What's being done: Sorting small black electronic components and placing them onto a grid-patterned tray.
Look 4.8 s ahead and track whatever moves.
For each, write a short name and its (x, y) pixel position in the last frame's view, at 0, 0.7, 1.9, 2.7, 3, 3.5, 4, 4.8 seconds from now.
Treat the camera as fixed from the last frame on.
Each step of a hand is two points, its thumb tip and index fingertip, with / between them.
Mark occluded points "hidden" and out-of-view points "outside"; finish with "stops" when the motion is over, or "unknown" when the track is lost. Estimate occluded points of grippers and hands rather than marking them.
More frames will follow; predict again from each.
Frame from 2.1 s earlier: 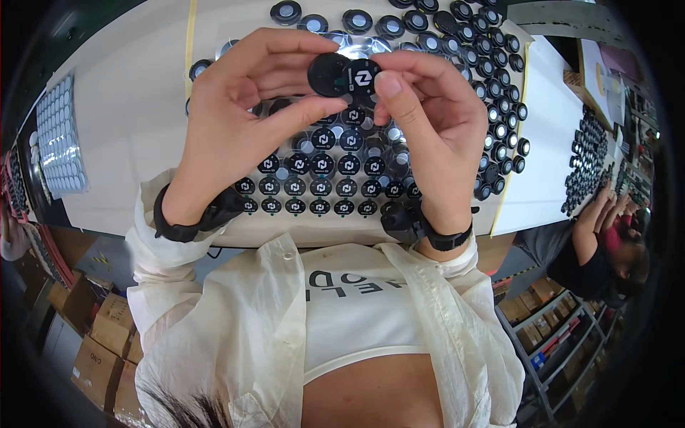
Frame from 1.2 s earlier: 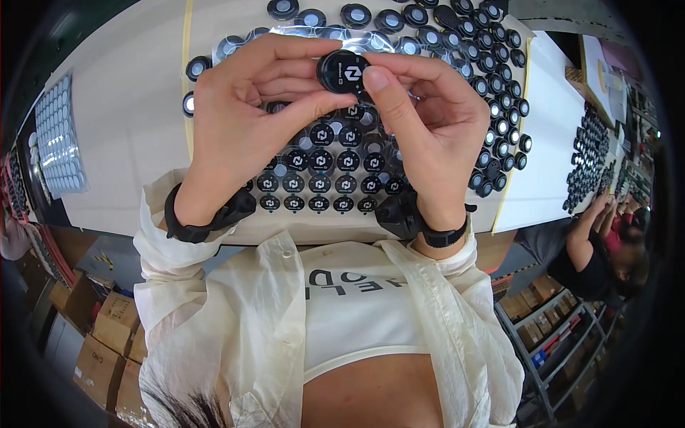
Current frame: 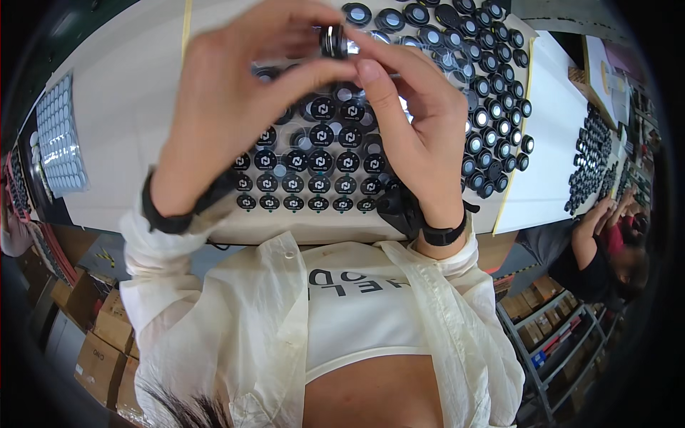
round black plastic component: (284, 8) (286, 6) hidden (332, 80) (344, 89) (343, 83) (345, 82) (337, 65)
round black logo sticker: (352, 111) (352, 111) (370, 145) (363, 95) (364, 87) (355, 84) (353, 83) (341, 65)
left hand: (322, 60)/(326, 9) (267, 1)/outside (301, 120)/(324, 93) (315, 113)/(323, 44) (330, 122)/(329, 52) (335, 115)/(319, 56) (338, 114)/(322, 56) (325, 89)/(326, 36)
right hand: (360, 74)/(356, 42) (377, 103)/(372, 79) (394, 150)/(401, 140) (381, 104)/(386, 76) (379, 96)/(383, 72) (366, 93)/(373, 71) (363, 92)/(368, 70) (358, 81)/(355, 54)

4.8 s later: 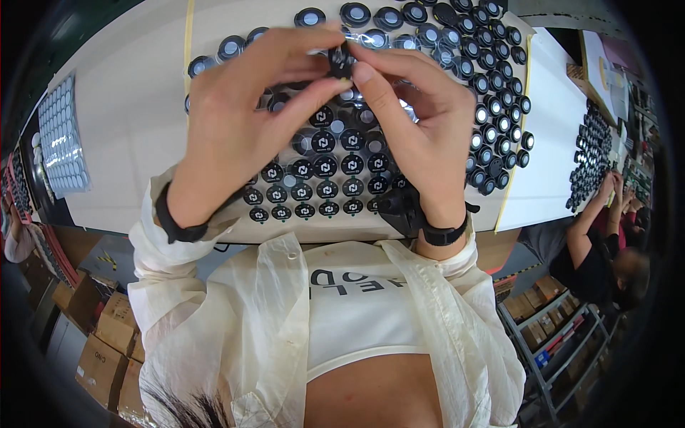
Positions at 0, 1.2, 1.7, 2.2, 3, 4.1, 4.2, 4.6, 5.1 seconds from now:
round black plastic component: (192, 102) (192, 102) (210, 99) (248, 94) (347, 78) hidden hidden hidden hidden
round black logo sticker: hidden (352, 161) (426, 109) (359, 81) (358, 81) hidden hidden hidden hidden
round black logo sticker: (321, 116) (321, 116) (321, 116) (321, 116) (321, 116) (321, 116) (321, 116) (321, 116) (345, 90)
clear sheet of black logo stickers: (323, 139) (327, 133) (347, 113) stops
left hand: (328, 85)/(329, 33) (315, 199)/(356, 162) (227, 125)/(232, 82) (242, 119)/(236, 70) (323, 111)/(344, 47) outside outside (309, 36)/outside (319, 156)/(355, 115)
right hand: (360, 77)/(358, 51) (377, 147)/(376, 141) (428, 119)/(451, 98) (372, 89)/(379, 74) (375, 90)/(382, 68) (376, 73)/(370, 32) (374, 84)/(369, 47) (360, 88)/(357, 67) (359, 87)/(359, 75)

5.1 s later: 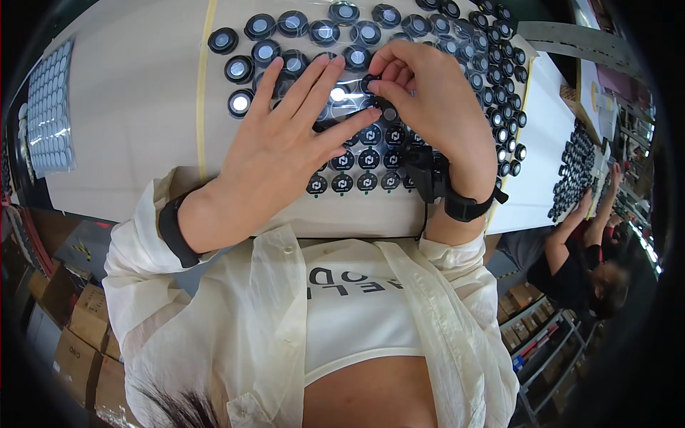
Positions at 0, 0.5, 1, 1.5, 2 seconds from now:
round black plastic component: (223, 41) (223, 41) (225, 41) (363, 54) (381, 67)
round black logo sticker: (370, 85) (433, 76) (393, 75) (414, 69) (408, 70)
left hand: (330, 148)/(374, 110) (328, 148)/(376, 108) (209, 54)/(242, 12) (337, 87)/(355, 27) (345, 91)/(367, 38)
right hand: (377, 84)/(379, 72) (434, 86)/(444, 76) (399, 89)/(409, 60) (411, 83)/(415, 62) (398, 80)/(403, 64)

